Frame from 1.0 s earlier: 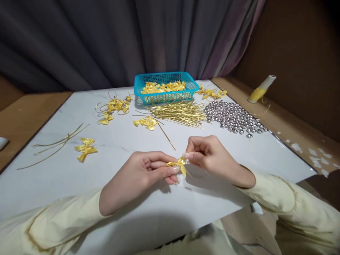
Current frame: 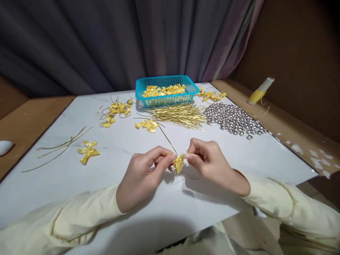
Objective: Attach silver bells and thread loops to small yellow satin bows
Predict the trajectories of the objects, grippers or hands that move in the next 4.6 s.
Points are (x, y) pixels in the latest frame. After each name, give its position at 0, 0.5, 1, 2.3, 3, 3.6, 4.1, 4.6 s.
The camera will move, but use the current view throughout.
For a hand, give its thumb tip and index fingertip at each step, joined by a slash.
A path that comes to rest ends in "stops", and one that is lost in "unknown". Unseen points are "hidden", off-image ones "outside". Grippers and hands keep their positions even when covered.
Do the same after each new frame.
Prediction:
yellow satin bow: (178, 163) (178, 161) (181, 162) (182, 163) (182, 169) (183, 173) (182, 166) (182, 164)
small silver bell: (173, 169) hidden hidden hidden hidden hidden (182, 185) (182, 185)
needle with yellow thread: hidden hidden hidden (186, 156) (183, 160) (184, 164) (185, 159) (189, 157)
left hand: (175, 158)/(175, 165) (177, 153)/(179, 165) (180, 158)/(181, 173) (176, 162)/(177, 177) (177, 165)/(179, 182) (179, 167)/(180, 183) (179, 165)/(183, 179) (177, 163)/(180, 177)
right hand: (186, 156)/(194, 162) (186, 156)/(194, 162) (186, 156)/(194, 162) (183, 157)/(198, 158) (183, 161)/(198, 162) (182, 163)/(198, 164) (183, 161)/(198, 159) (185, 155)/(201, 156)

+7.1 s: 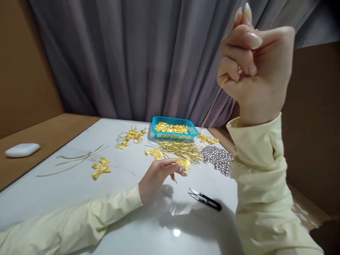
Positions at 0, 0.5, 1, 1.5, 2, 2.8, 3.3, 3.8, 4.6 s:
yellow satin bow: (184, 165) (190, 174) (188, 172) (193, 178) (194, 180) (193, 185) (191, 199) (190, 202) (191, 209)
small silver bell: (182, 169) (185, 177) (188, 175) (189, 182) (192, 186) (190, 187) (189, 195) (187, 204) hidden
needle with yellow thread: (214, 103) (216, 101) (220, 101) (219, 103) (217, 106) (221, 112) (223, 129) (199, 196) (196, 182)
left hand: (182, 164)/(186, 169) (185, 171)/(193, 175) (187, 169)/(191, 175) (187, 175)/(192, 178) (192, 183)/(194, 179) (194, 192)/(193, 190) (192, 206)/(193, 210) (192, 207)/(191, 212) (193, 213)/(194, 221)
right hand: (234, 48)/(255, 14) (231, 51)/(251, 25) (240, 50)/(261, 26) (235, 55)/(253, 32) (230, 63)/(245, 43) (235, 68)/(243, 55) (227, 129)/(232, 133) (209, 193)/(212, 201) (205, 182)/(206, 188)

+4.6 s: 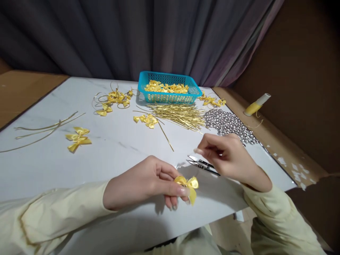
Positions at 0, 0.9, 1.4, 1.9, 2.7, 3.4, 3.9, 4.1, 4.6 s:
yellow satin bow: (188, 185) (185, 184) (186, 179) (185, 176) (185, 174) (185, 174) (185, 173) (184, 170) (185, 169)
small silver bell: hidden hidden (182, 182) (181, 178) (181, 176) (182, 176) (182, 175) (181, 176) (180, 178)
needle with yellow thread: (193, 153) (215, 159) (195, 171) (196, 168) (194, 166) (193, 165) (192, 165) (191, 163) (190, 162)
left hand: (190, 192)/(191, 198) (188, 192)/(188, 195) (187, 188)/(187, 189) (188, 184)/(187, 187) (186, 181)/(186, 183) (187, 181)/(186, 182) (187, 180)/(186, 181) (187, 176)/(186, 178) (188, 175)/(189, 177)
right hand: (205, 153)/(207, 160) (226, 141)/(231, 147) (201, 169)/(206, 178) (202, 167)/(206, 175) (201, 163)/(205, 172) (202, 164)/(204, 173) (201, 165)/(203, 173) (199, 163)/(201, 171) (203, 163)/(200, 170)

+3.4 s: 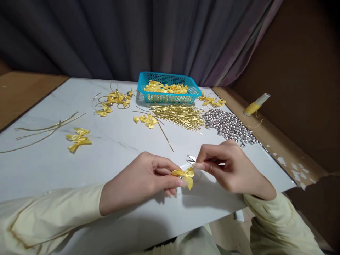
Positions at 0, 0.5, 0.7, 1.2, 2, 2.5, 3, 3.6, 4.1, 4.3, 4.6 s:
yellow satin bow: (185, 176) (185, 175) (184, 172) (184, 171) (185, 178) (184, 180) (182, 173) (182, 175) (183, 175) (185, 173) (182, 162)
small silver bell: (181, 178) (181, 177) (181, 178) (179, 181) (177, 185) (176, 199) hidden hidden hidden hidden (163, 175)
needle with yellow thread: (192, 167) (192, 167) (190, 165) (189, 164) (187, 167) (186, 166) (185, 165) (185, 167) (186, 159) (187, 157) (188, 152)
left hand: (186, 183)/(185, 184) (186, 182)/(186, 183) (186, 179)/(185, 180) (188, 178)/(189, 179) (183, 169)/(185, 183) (184, 171)/(182, 188) (182, 166)/(182, 181) (180, 167)/(181, 185) (182, 166)/(183, 184) (184, 167)/(186, 181) (178, 159)/(181, 169)
right hand: (202, 166)/(204, 175) (201, 167)/(203, 175) (199, 165)/(201, 173) (203, 165)/(200, 172) (190, 166)/(198, 169) (184, 170)/(195, 172) (182, 166)/(195, 168) (183, 165)/(195, 167) (184, 167)/(195, 169) (184, 165)/(194, 167) (188, 150)/(194, 154)

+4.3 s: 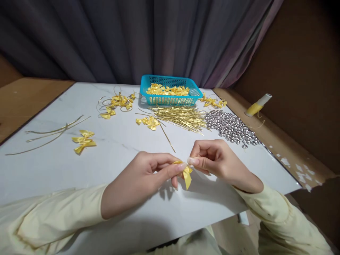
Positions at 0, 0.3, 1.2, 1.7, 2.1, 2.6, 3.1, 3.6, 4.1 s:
yellow satin bow: (186, 174) (183, 163) (196, 83) (189, 77) (184, 69) (186, 74) (192, 73) (200, 84) (198, 87)
small silver bell: hidden (165, 175) (212, 163) (193, 162) (179, 166) (173, 162) (177, 152) (188, 162) hidden
needle with yellow thread: (188, 157) (189, 152) (226, 144) (197, 138) (179, 139) (199, 113) (200, 119) (203, 124) (199, 125)
left hand: (185, 167)/(188, 181) (180, 160)/(183, 170) (189, 89)/(192, 99) (190, 81)/(189, 84) (175, 78)/(175, 82) (179, 81)/(180, 83) (186, 76)/(186, 90) (194, 80)/(194, 95) (194, 86)/(195, 95)
right hand: (185, 165)/(195, 167) (189, 151)/(195, 155) unknown

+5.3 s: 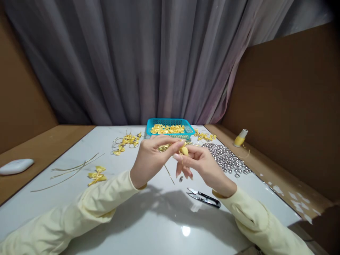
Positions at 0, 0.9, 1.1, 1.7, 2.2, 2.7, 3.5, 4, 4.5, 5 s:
yellow satin bow: (183, 149) (179, 146) (178, 144) (176, 139) (175, 140) (170, 145) (167, 137) (165, 137) stops
small silver bell: (181, 178) (178, 179) (179, 179) (183, 177) (176, 171) hidden hidden hidden hidden hidden
needle with yellow thread: (183, 164) (179, 162) (179, 160) (180, 155) (177, 155) hidden hidden hidden hidden hidden
left hand: (182, 143)/(184, 149) (176, 143)/(177, 146) (175, 140)/(175, 143) (173, 135)/(170, 139) (172, 135)/(171, 140) (172, 139)/(171, 146) (168, 132)/(166, 139) (165, 131)/(164, 136) (166, 134)/(164, 137) (165, 132)/(163, 135)
right hand: (177, 157)/(180, 164) (179, 154)/(176, 161) (179, 154)/(178, 161) (183, 153)/(184, 159) (182, 153)/(183, 158) (179, 158)/(179, 164) (180, 162)/(185, 165) (187, 157)/(189, 161) (194, 154)/(198, 157) (197, 152)/(198, 154)

